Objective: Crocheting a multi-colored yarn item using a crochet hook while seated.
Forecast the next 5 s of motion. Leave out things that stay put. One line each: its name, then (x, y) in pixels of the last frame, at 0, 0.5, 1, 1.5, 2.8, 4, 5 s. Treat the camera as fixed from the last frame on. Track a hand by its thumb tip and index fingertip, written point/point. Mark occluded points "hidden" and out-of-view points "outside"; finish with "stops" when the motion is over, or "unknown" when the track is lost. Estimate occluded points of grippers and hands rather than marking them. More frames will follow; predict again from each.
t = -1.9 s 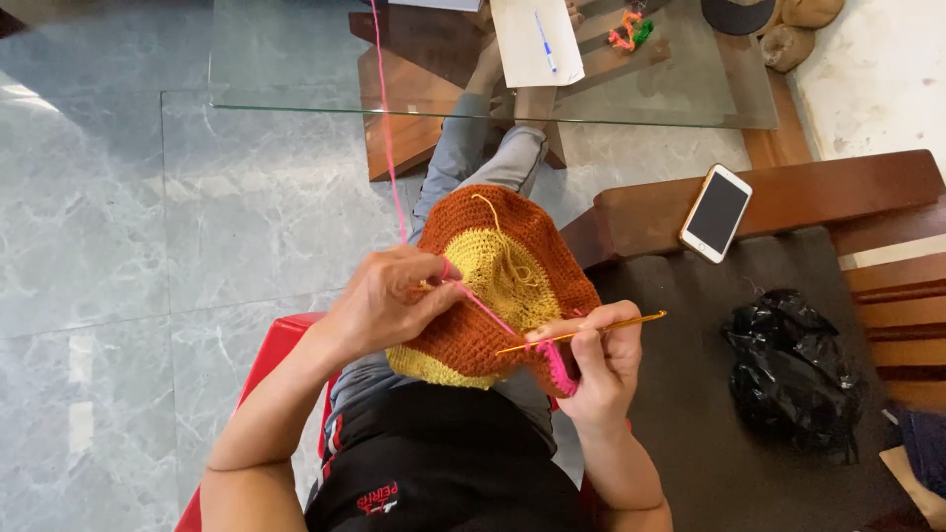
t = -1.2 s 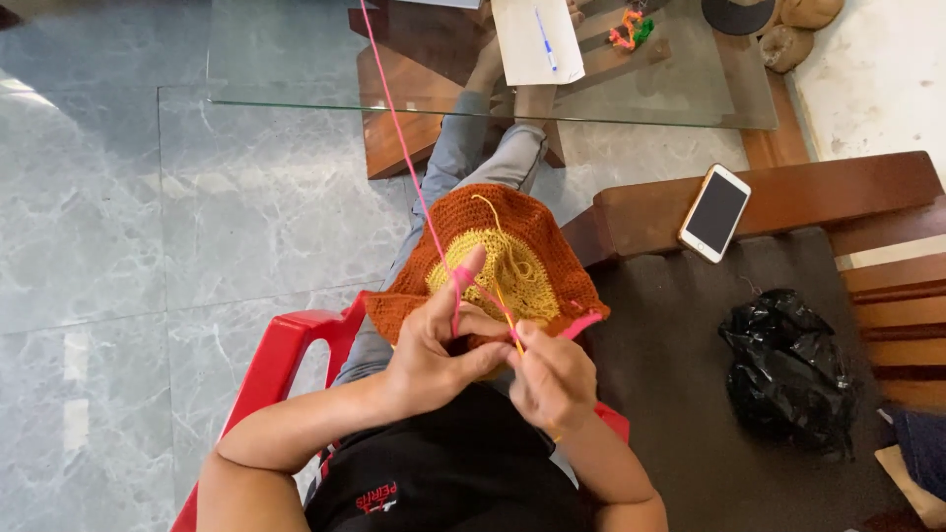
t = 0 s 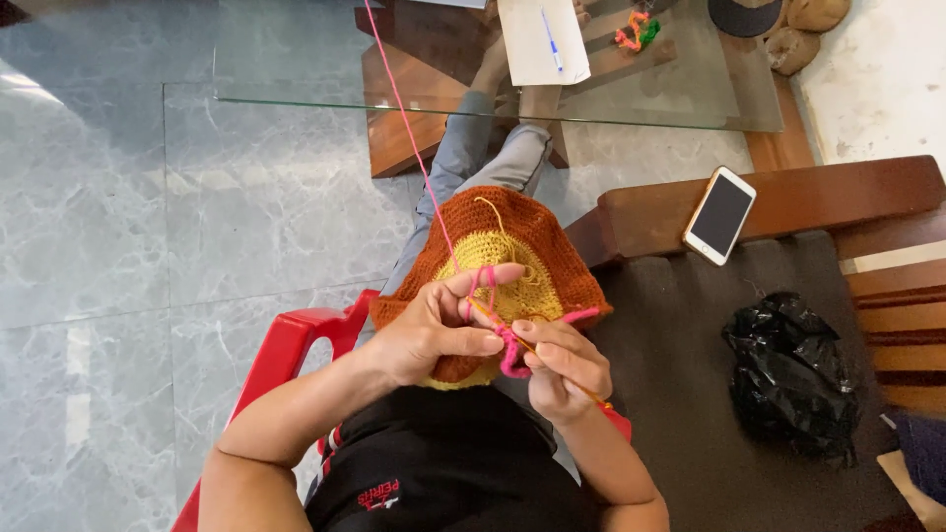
gold crochet hook: (540, 359) (584, 356) (555, 331) (577, 306) (564, 363) (534, 363) (570, 334)
pink yarn strand: (417, 155) (405, 159) (407, 160) (446, 156) (402, 157) (421, 154) (405, 156)
left hand: (504, 354)/(517, 270) (472, 348)/(508, 299) (512, 346)/(512, 263) (455, 297)/(495, 306) (490, 325)/(492, 253) (500, 351)/(513, 274) (473, 292)/(475, 288)
right hand: (529, 358)/(538, 354) (594, 359)/(595, 354) (549, 325)/(554, 327) (581, 308)/(577, 310) (540, 346)/(522, 353) (514, 360)/(526, 361) (579, 328)/(582, 324)

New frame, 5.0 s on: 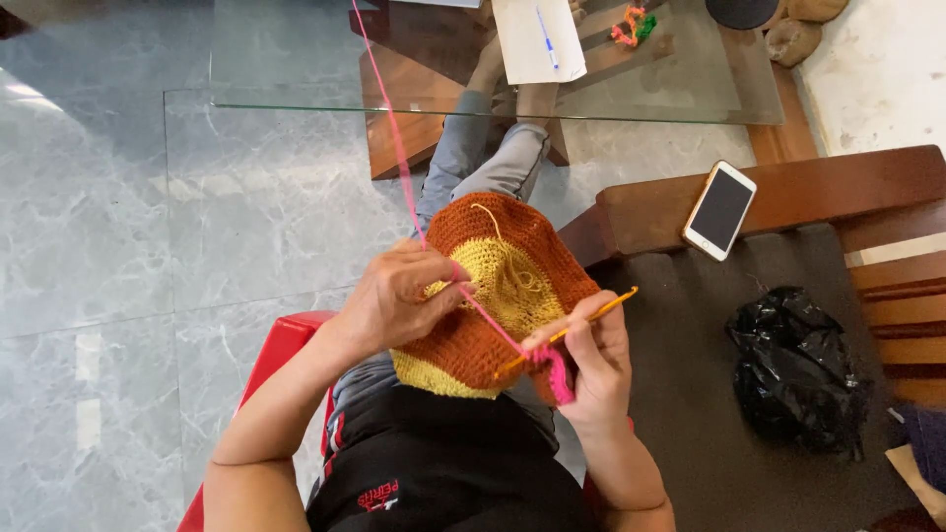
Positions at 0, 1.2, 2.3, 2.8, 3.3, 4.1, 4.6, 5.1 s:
rust and yellow crocheted hat: (491, 293) (482, 289) (503, 299) (510, 287) (510, 291) (509, 286) (519, 293) (485, 298)
gold crochet hook: (568, 331) (574, 361) (553, 327) (537, 308) (540, 311) (542, 305) (545, 315) (542, 316)
pink yarn strand: (399, 155) (391, 159) (419, 144) (421, 117) (416, 113) (405, 109) (397, 105) (352, 132)
left hand: (469, 290)/(472, 286) (467, 355)/(510, 285) (504, 316)/(506, 312) (486, 301)/(484, 297) (487, 303)/(484, 300) (490, 298)/(488, 299) (437, 258)/(407, 157) (401, 328)/(380, 272)
right hand: (577, 324)/(580, 321) (575, 365)/(578, 362) (681, 264)/(656, 272) (713, 239)/(721, 253) (708, 235)/(735, 248) (511, 311)/(498, 288) (541, 303)/(510, 306) (550, 306)/(514, 319)

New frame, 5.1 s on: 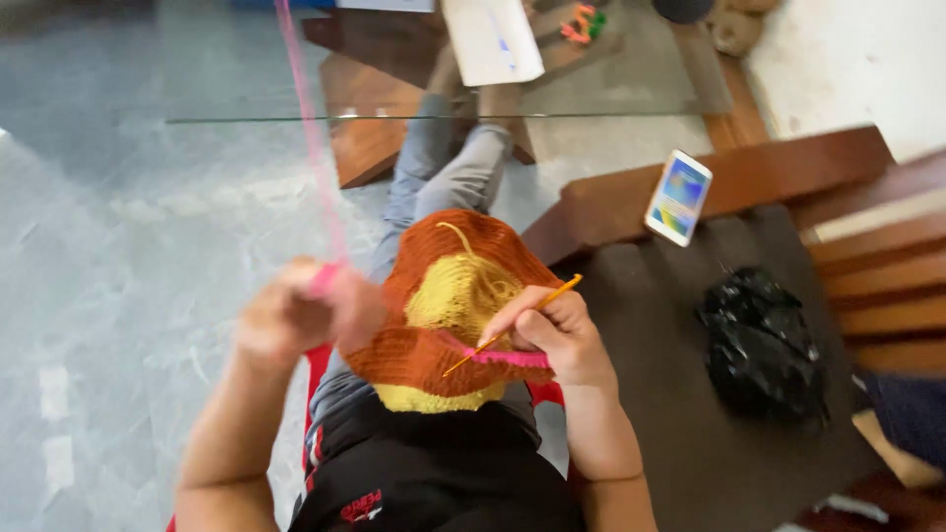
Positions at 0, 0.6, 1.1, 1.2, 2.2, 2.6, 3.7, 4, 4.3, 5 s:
rust and yellow crocheted hat: (455, 310) (468, 332) (453, 330) (452, 335) (439, 338) (440, 332) (439, 341) (449, 341) (447, 346) (435, 337)
gold crochet hook: (511, 325) (541, 416) (537, 302) (535, 304) (535, 308) (522, 347) (528, 324) (523, 362) (530, 347) (493, 372)
pink yarn strand: (316, 155) (354, 216) (342, 176) (345, 169) (335, 169) (360, 167) (365, 168) (321, 185) (354, 169) (340, 159)
left hand: (372, 343)/(350, 289) (398, 505)/(459, 487) (411, 320)/(429, 341) (415, 345)/(451, 278) (455, 338)/(467, 277) (457, 322)/(461, 276) (436, 312)/(452, 291) (447, 331)/(451, 283) (457, 310)/(457, 274) (464, 333)/(413, 228)
right hand: (518, 315)/(485, 329) (548, 418)/(525, 426) (559, 288)/(531, 303) (552, 289)/(527, 303) (562, 302)/(537, 308) (509, 337)/(485, 316) (541, 319)/(520, 328) (534, 361)/(517, 362) (544, 339)/(526, 344) (478, 355)/(480, 347)

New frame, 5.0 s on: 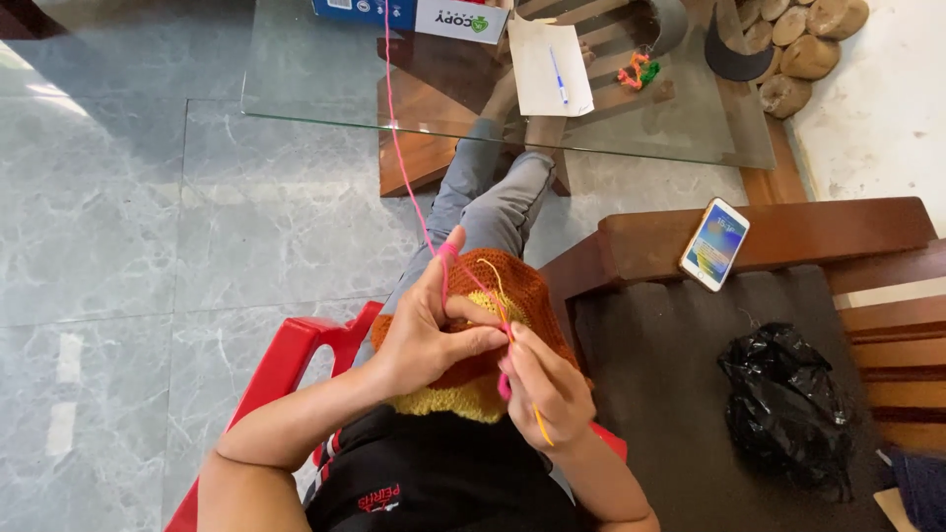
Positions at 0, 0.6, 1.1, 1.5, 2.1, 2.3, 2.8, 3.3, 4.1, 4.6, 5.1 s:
gold crochet hook: (525, 377) (577, 383) (530, 364) (543, 390) (541, 356) (560, 342) (551, 343) (578, 333) (541, 382) (573, 396) (524, 373)
left hand: (500, 336)/(457, 229) (485, 345)/(495, 248) (505, 350)/(488, 256) (483, 343)/(496, 252) (503, 351)/(506, 267) (493, 354)/(504, 273) (498, 343)/(504, 261) (487, 347)/(504, 292) (486, 331)/(500, 285) (486, 349)/(490, 321) (491, 331)/(488, 291)
right hand: (510, 359)/(515, 350) (581, 390)/(572, 374) (512, 358)/(518, 347) (537, 393)/(538, 379) (538, 358)/(540, 349) (560, 343)/(551, 335) (549, 345)/(546, 332) (601, 331)/(579, 331) (533, 374)/(537, 365) (567, 398)/(562, 383) (512, 366)/(523, 367)

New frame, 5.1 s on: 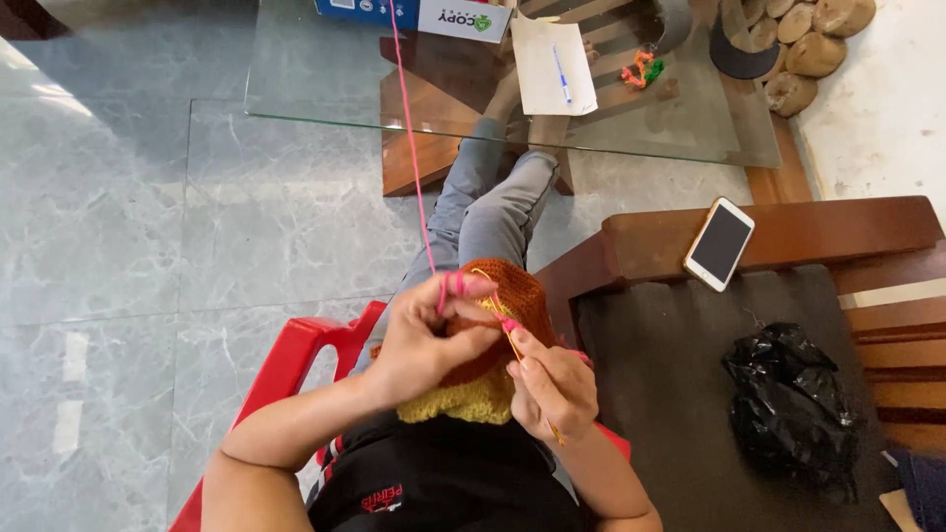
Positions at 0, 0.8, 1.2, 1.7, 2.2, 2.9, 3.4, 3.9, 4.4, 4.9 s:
rust and yellow crocheted hat: (470, 344) (471, 350) (470, 352) (465, 348) (469, 354) (468, 355) (464, 350) (462, 349) (465, 310) (508, 331)
gold crochet hook: (528, 372) (569, 389) (554, 356) (523, 358) (584, 375) (534, 364) (581, 391) (555, 345) (524, 222) (610, 358)
pink yarn strand: (412, 155) (400, 150) (414, 152) (415, 155) (403, 158) (423, 158) (418, 162) (421, 161) (388, 132) (355, 165)
left hand: (495, 331)/(491, 290) (484, 326)/(476, 303) (508, 354)/(510, 288) (512, 356)/(473, 241) (488, 334)/(497, 261) (501, 353)/(510, 261) (472, 361)/(516, 295) (513, 354)/(521, 312) (450, 239)/(445, 234) (538, 352)/(508, 351)
right hand: (515, 365)/(526, 367) (565, 395)/(573, 384) (549, 364)/(542, 355) (510, 355)/(510, 358) (583, 378)/(590, 372) (534, 365)/(535, 365) (579, 401)/(586, 386) (555, 345)/(549, 346) (520, 255)/(519, 255) (599, 337)/(581, 331)

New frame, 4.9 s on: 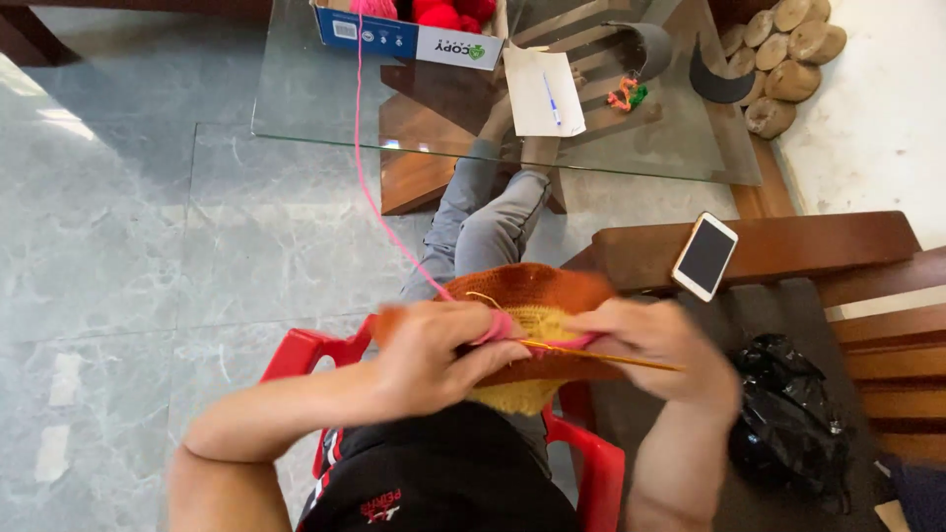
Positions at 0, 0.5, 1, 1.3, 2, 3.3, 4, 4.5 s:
rust and yellow crocheted hat: (503, 332) (486, 349) (483, 348) (479, 347) (475, 348) (479, 346) (489, 342) (486, 346)
gold crochet hook: (599, 356) (551, 302) (535, 322) (558, 318) (556, 341) (571, 353) (516, 352) (555, 378)
pink yarn strand: (361, 177) (403, 165) (393, 166) (391, 164) (388, 175) (368, 183) (378, 174) (393, 175)
left hand: (531, 351)/(502, 352) (500, 314)/(503, 316) (500, 320)/(500, 261) (493, 318)/(491, 277) (481, 327)/(483, 305) (473, 331)/(472, 263) (480, 327)/(461, 250) (474, 340)/(478, 268)
right hand: (588, 338)/(571, 332) (517, 315)/(510, 294) (510, 307)/(502, 298) (538, 306)/(533, 299) (522, 331)/(520, 325) (551, 347)/(552, 344) (505, 354)/(500, 334) (543, 377)/(537, 362)

